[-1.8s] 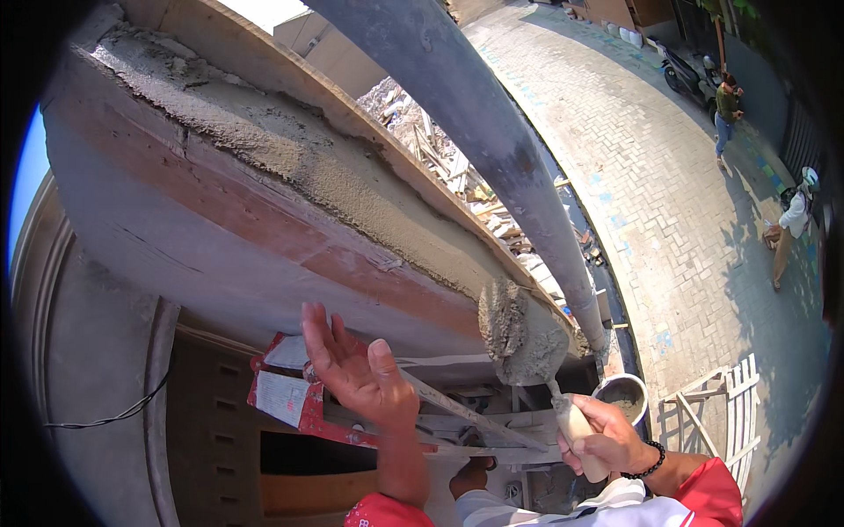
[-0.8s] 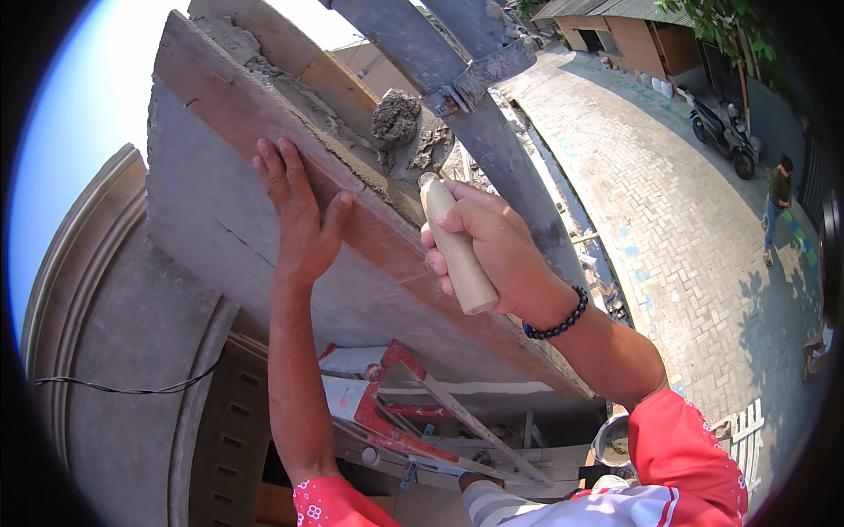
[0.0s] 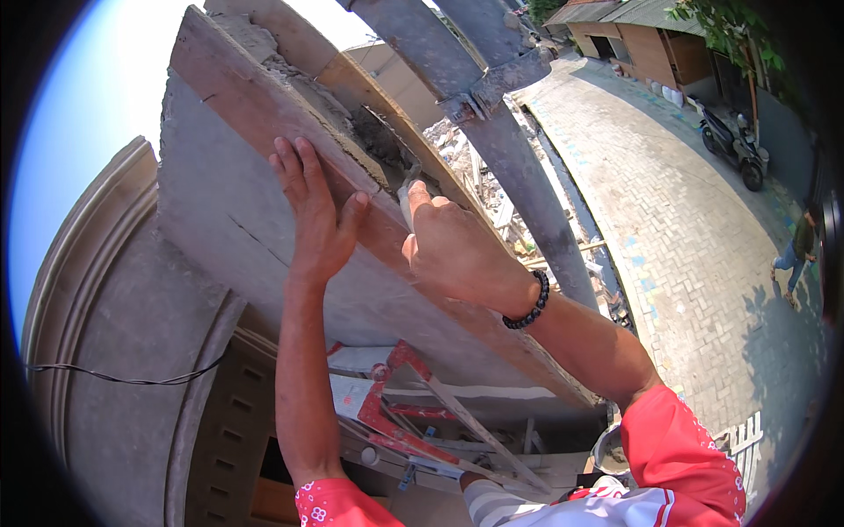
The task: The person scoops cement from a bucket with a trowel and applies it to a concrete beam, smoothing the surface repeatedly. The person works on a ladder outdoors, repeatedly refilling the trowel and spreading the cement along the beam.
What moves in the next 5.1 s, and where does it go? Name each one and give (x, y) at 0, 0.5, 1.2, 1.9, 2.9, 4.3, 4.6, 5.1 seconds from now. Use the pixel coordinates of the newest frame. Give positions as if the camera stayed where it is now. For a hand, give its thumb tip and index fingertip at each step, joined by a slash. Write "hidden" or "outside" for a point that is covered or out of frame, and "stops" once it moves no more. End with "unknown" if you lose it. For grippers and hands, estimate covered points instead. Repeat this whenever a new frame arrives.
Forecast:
wooden-handled trowel: (410, 175) (390, 182) (477, 247) (459, 203) (418, 175) (467, 224) (489, 227) (513, 311)
right hand: (422, 238)/(432, 192) (390, 280)/(400, 236) (492, 314)/(494, 243) (467, 197)/(474, 227) (428, 165)/(438, 198) (488, 211)/(502, 250) (506, 222)/(513, 250) (525, 300)/(532, 331)

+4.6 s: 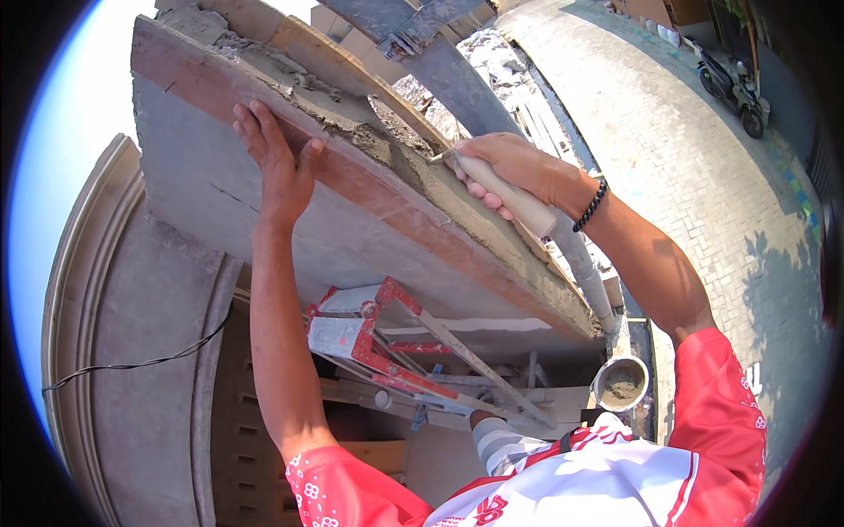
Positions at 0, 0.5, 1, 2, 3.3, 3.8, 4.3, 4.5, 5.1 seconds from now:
wooden-handled trowel: (446, 157) (472, 237) (431, 192) (397, 132) (446, 197) (515, 277) (387, 143) (383, 150) (404, 196)
right hand: (462, 150)/(472, 178) (482, 226)/(495, 257) (442, 182)/(456, 211) (407, 116)/(434, 142) (456, 237)/(460, 202) (505, 314)/(512, 277) (405, 192)/(411, 161) (397, 192)/(397, 161) (430, 265)/(424, 235)

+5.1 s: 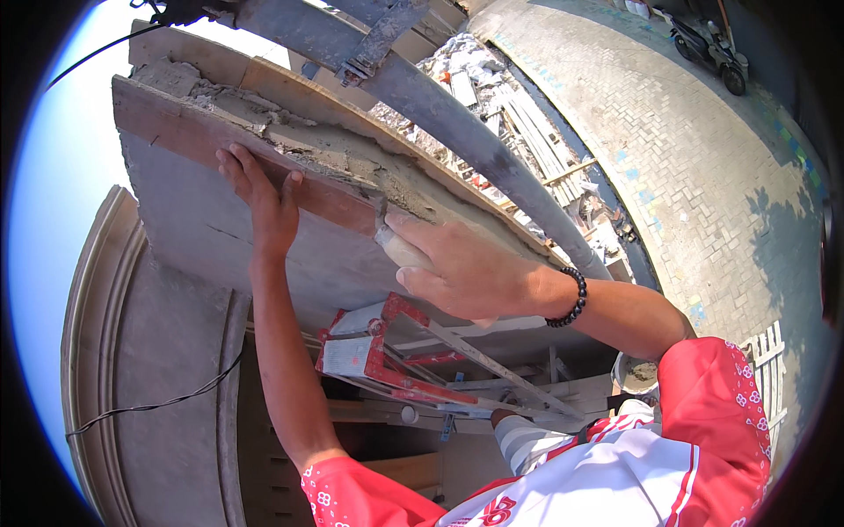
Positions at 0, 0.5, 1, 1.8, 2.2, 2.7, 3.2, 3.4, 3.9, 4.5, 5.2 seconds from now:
wooden-handled trowel: (381, 213) (442, 200) (481, 262) (438, 204) (524, 288) (625, 340) (688, 376) (695, 390) (698, 429) (704, 420) (710, 387)
left hand: (293, 174)/(235, 147) (295, 172)/(234, 147) (294, 169)/(233, 145) (299, 164)/(238, 140) (296, 158)/(239, 139) (297, 153)/(239, 130) (395, 198)/(354, 164) (506, 292)/(516, 248) (495, 284)/(493, 247) (572, 401)/(578, 372) (581, 428)/(575, 408)
right hand: (413, 276)/(407, 248) (452, 192)/(453, 223) (491, 255)/(496, 282) (444, 194)/(458, 217) (529, 278)/(532, 300) (629, 336)/(627, 355) (689, 371)/(686, 385) (694, 388)/(691, 400) (700, 422)/(694, 432) (701, 415)/(698, 427) (706, 399)/(706, 401)

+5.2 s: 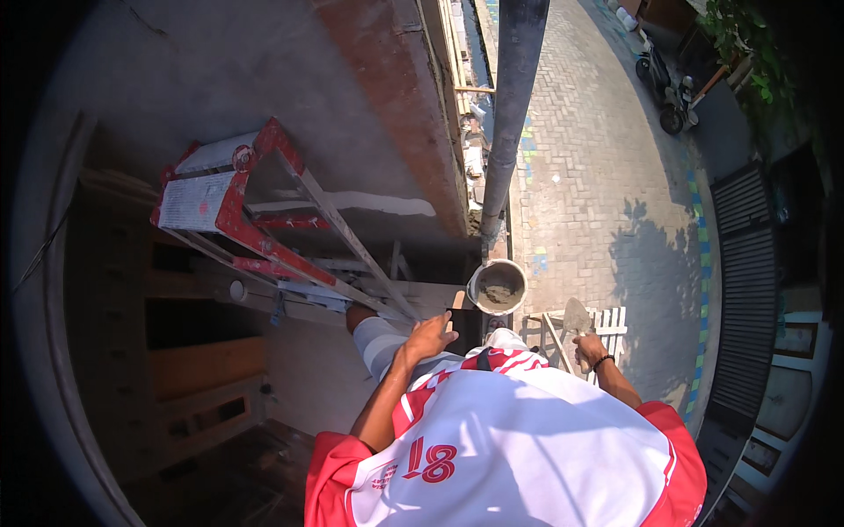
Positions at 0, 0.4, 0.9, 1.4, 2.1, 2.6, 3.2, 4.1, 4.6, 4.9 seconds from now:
wooden-handled trowel: (579, 331) (569, 336) (548, 384) (550, 393) (521, 305) (524, 277) (554, 270) (494, 291) (504, 270) (541, 261)
white cement bucket: (498, 287) (498, 287) (498, 287) (496, 294) (504, 299) (502, 273) (513, 260) (506, 267) (490, 242) (497, 240)
left hand: (455, 335)/(446, 312) (464, 346)/(457, 326) (465, 338)/(456, 330) (480, 313)/(478, 314) (475, 317)/(479, 291) (481, 262)/(501, 243) (484, 248)/(489, 224) (464, 252)/(478, 213) (443, 242)/(449, 203) (447, 242)/(456, 200)
right hand: (574, 340)/(573, 343) (565, 352)/(566, 352) (543, 395)/(543, 398) (541, 406)/(545, 404) (518, 321)/(519, 320) (536, 290)/(537, 281) (557, 293)/(564, 282) (501, 318)/(502, 310) (521, 299)/(520, 278) (556, 295)/(559, 277)

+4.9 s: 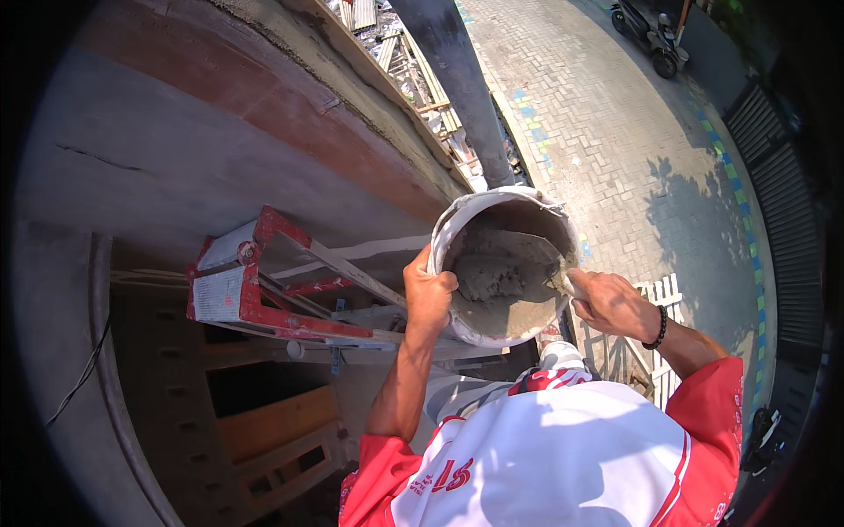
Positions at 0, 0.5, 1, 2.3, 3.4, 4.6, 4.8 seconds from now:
wooden-handled trowel: (555, 274) (530, 301) (526, 312) (531, 283) (519, 350) (509, 274) (512, 252)
white cement bucket: (502, 267) (504, 268) (495, 275) (475, 284) (478, 298) (179, 270) (191, 269)
left hand: (453, 282)/(453, 237) (462, 291)/(452, 237) (450, 272)/(444, 245) (434, 301)/(422, 262) (429, 313)/(420, 270) (164, 313)/(174, 307) (170, 302)/(183, 299)
right hand: (578, 306)/(578, 287) (551, 325)/(548, 313) (548, 342)/(538, 326) (561, 323)/(544, 294) (540, 368)/(528, 367) (555, 294)/(524, 291) (556, 284)/(514, 274)

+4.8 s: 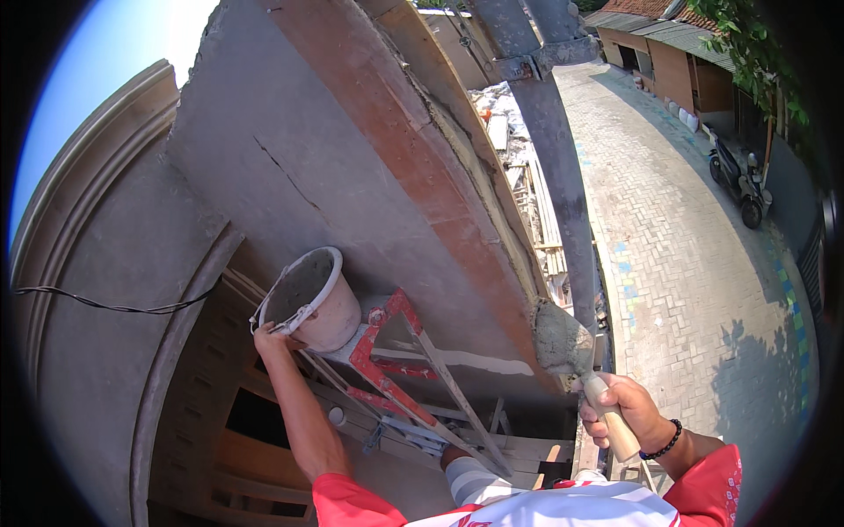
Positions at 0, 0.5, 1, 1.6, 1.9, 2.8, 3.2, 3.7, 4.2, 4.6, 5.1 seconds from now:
wooden-handled trowel: (582, 372) (574, 220) (498, 119) (441, 53) (416, 15) (367, 7) (370, 26) (416, 36) (363, 6) (388, 47) (391, 69)
white cement bucket: (311, 302) (348, 292) stops
left hand: (274, 314)/(284, 319) (297, 209)/(233, 195) (403, 122)/(368, 41) (380, 111)/(354, 42) (361, 83)/(326, 18) (370, 79)/(335, 17) (362, 80)/(326, 15) (360, 93)/(319, 22) (355, 84)/(321, 22) (345, 86)/(316, 20) (353, 89)/(320, 16)
right hand: (605, 397)/(579, 389) (604, 264)/(559, 249) (500, 132)/(489, 136) (429, 61)/(425, 69) (396, 25)/(397, 33) (350, 75)/(358, 49) (375, 95)/(380, 74) (411, 85)/(421, 65) (369, 58)/(375, 43) (406, 116)/(413, 89) (385, 140)/(399, 100)

